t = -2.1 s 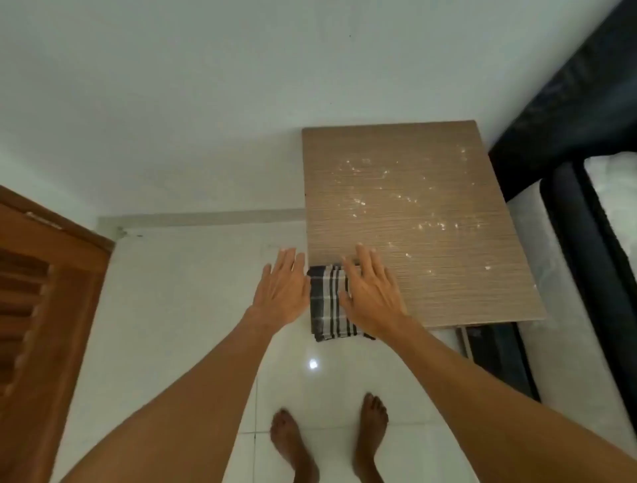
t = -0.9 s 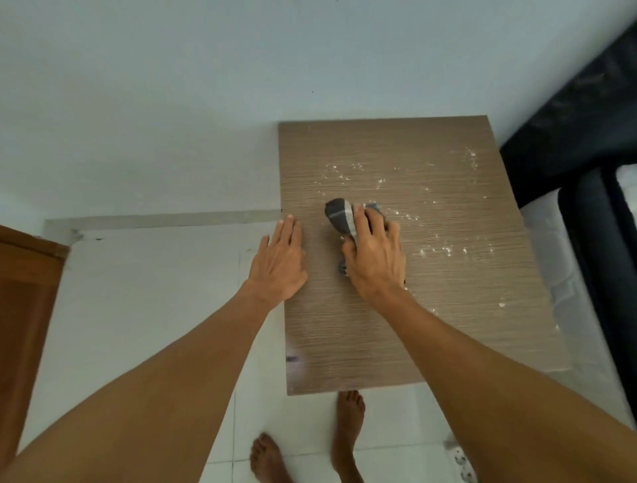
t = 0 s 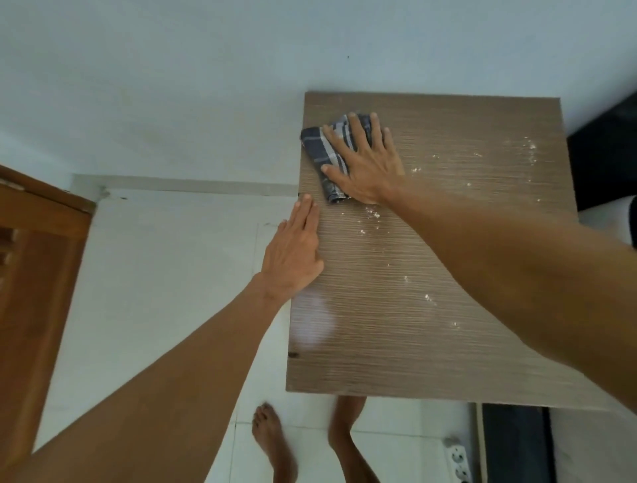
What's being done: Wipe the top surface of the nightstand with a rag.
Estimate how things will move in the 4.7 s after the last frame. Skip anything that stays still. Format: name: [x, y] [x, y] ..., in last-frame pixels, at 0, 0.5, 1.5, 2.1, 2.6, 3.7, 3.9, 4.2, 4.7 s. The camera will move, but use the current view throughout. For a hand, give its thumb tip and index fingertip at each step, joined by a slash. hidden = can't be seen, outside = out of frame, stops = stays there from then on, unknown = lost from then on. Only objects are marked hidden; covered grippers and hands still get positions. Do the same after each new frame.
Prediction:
dark plaid rag: [338, 154] [340, 262] [389, 292] [402, 128] [396, 205] [404, 389] [449, 288] [473, 169] [465, 138]
left hand: [313, 246]/[313, 199] [292, 271]/[295, 219] [323, 269]/[329, 225] [359, 249]/[347, 203] [347, 256]/[344, 206] [348, 336]/[347, 291] [381, 302]/[374, 257] [417, 236]/[409, 199] [416, 230]/[410, 195]
right hand: [325, 164]/[331, 125] [334, 274]/[332, 234] [388, 317]/[363, 287] [390, 144]/[391, 106] [376, 216]/[379, 177] [402, 417]/[367, 385] [450, 314]/[428, 270] [474, 190]/[463, 150] [442, 148]/[450, 114]

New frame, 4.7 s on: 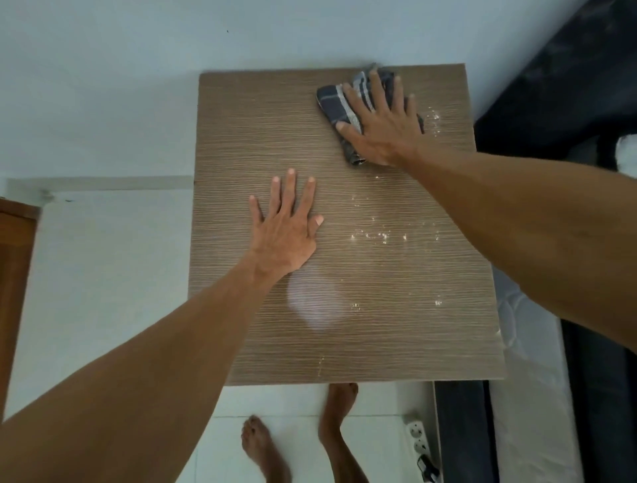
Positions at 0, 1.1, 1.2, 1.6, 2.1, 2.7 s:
dark plaid rag: [360, 112] [335, 389] [349, 387] [402, 181] [406, 110] [394, 237]
left hand: [317, 212]/[309, 176] [308, 258]/[308, 223] [315, 258]/[314, 221] [362, 226]/[358, 184] [368, 219]/[364, 175] [330, 249]/[332, 202]
right hand: [340, 124]/[349, 88] [342, 413]/[302, 397] [360, 420]/[321, 396] [410, 207]/[399, 165] [389, 124]/[403, 85] [377, 251]/[386, 209]

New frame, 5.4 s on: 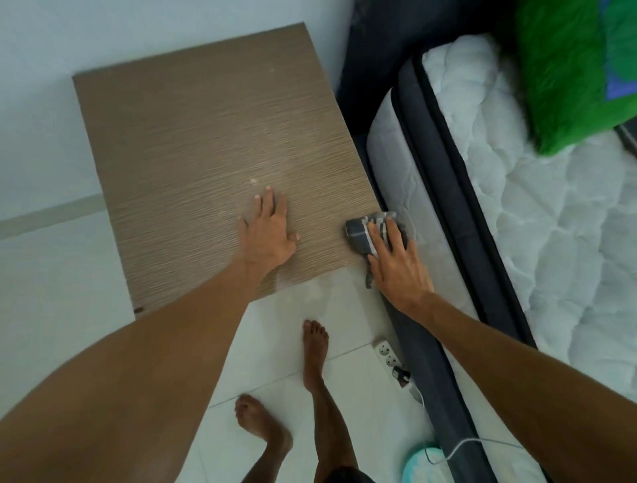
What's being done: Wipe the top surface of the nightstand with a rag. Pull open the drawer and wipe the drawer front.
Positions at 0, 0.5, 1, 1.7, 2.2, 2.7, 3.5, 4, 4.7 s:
dark plaid rag: [373, 237] [348, 188] [349, 283] [380, 230] [327, 302] [366, 267] [317, 288] [212, 346] [317, 289]
wood-grain drawer: hidden hidden hidden hidden [264, 312] [263, 312] [274, 315] [277, 327] [275, 328]
left hand: [297, 231]/[281, 191] [303, 247]/[289, 202] [296, 254]/[285, 208] [286, 260]/[276, 217] [215, 323]/[210, 286] [184, 348]/[158, 327] [180, 356]/[166, 334] [185, 372]/[166, 343] [187, 369]/[166, 341]
right hand: [373, 264]/[377, 228] [349, 206]/[349, 174] [368, 320]/[347, 284] [366, 257]/[386, 229] [314, 314]/[336, 298] [350, 280]/[380, 265] [312, 306]/[324, 274] [222, 361]/[206, 329] [309, 304]/[323, 277]

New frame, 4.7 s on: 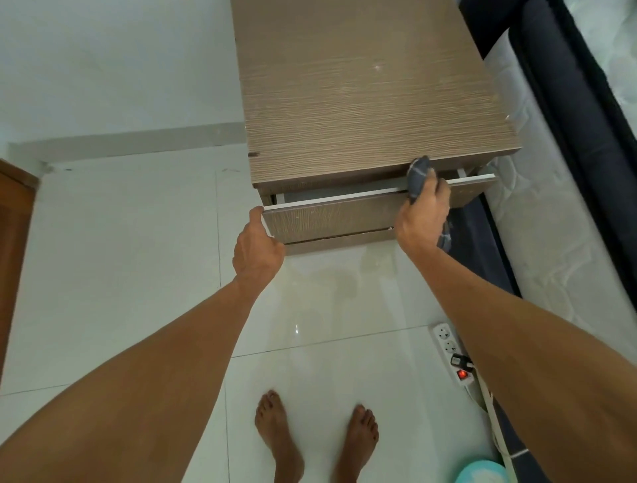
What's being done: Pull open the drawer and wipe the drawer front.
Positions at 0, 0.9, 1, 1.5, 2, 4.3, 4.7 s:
dark plaid rag: [422, 185] [321, 203] [373, 199] [273, 218] [340, 210] hidden hidden
left hand: [274, 242]/[259, 208] [263, 248]/[256, 208] [263, 245]/[257, 208] [257, 243]/[260, 221] [286, 240]/[294, 201] [312, 192]/[327, 179] [283, 195]/[305, 180]
right hand: [410, 203]/[432, 173] [324, 220]/[324, 196] [366, 215]/[373, 195] [267, 243]/[262, 204] [336, 236]/[329, 197] unknown

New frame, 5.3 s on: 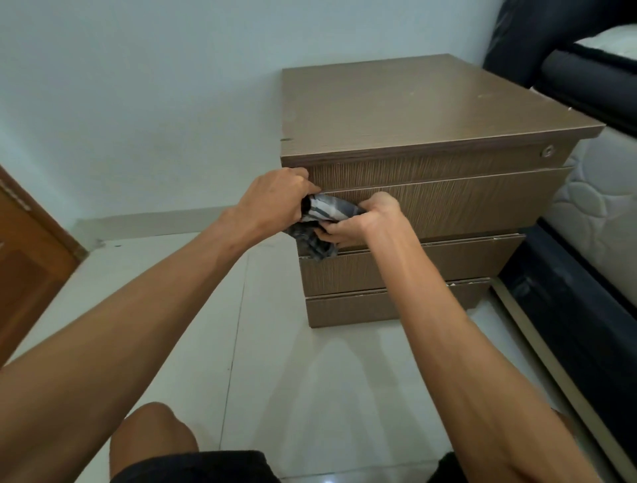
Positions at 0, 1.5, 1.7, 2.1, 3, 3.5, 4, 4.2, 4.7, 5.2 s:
dark plaid rag: [320, 221] [496, 247] [465, 249] [371, 261] [411, 281] [393, 273] [509, 262] [535, 279] [395, 282] [462, 257]
wood-grain drawer: [428, 209] [425, 234] stops
wood-grain drawer: [410, 266] [400, 267] [402, 266] [411, 264] [416, 268] [411, 279] [412, 281] stops
left hand: [306, 199]/[319, 187] [300, 272]/[302, 260] [300, 278]/[302, 265] [294, 283]/[301, 262] [324, 278]/[322, 251] [331, 287]/[323, 273] [332, 288]/[323, 274] [331, 289]/[324, 272] [325, 287]/[328, 262] [306, 295]/[308, 270]
right hand: [355, 203]/[330, 213] [481, 252]/[503, 233] [446, 254]/[465, 235] [353, 271]/[363, 247] [422, 275]/[416, 267] [374, 287]/[389, 252] [518, 253]/[540, 242] [566, 273]/[551, 270] [408, 267]/[413, 277] [449, 272]/[484, 247]

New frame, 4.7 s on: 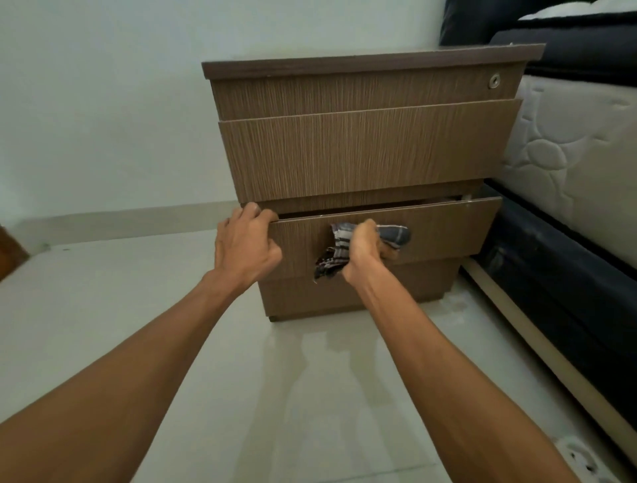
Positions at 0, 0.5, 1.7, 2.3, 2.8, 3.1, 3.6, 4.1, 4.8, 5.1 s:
dark plaid rag: [353, 246] [418, 200] [362, 262] [363, 245] [471, 237] [437, 296] [417, 303] [417, 301] [410, 306] [406, 305]
wood-grain drawer: [376, 239] [376, 239] [379, 237] [365, 237] [365, 238] [368, 237] [370, 235] [365, 227] [371, 227] [371, 227]
left hand: [267, 238]/[272, 213] [246, 251]/[250, 224] [253, 223]/[246, 219] [316, 210]/[309, 222] [318, 219]/[307, 218] [314, 269]/[319, 228] [297, 295]/[319, 255] [301, 281]/[318, 243] [270, 291]/[261, 272] [271, 294]/[258, 274]
right hand: [364, 223]/[374, 243] [406, 219]/[441, 186] [366, 277]/[322, 261] [351, 263]/[339, 233] [472, 229]/[497, 229] [459, 280]/[446, 286] [435, 281]/[426, 288] [435, 281]/[423, 288] [421, 284]/[411, 288] [416, 282]/[408, 287]

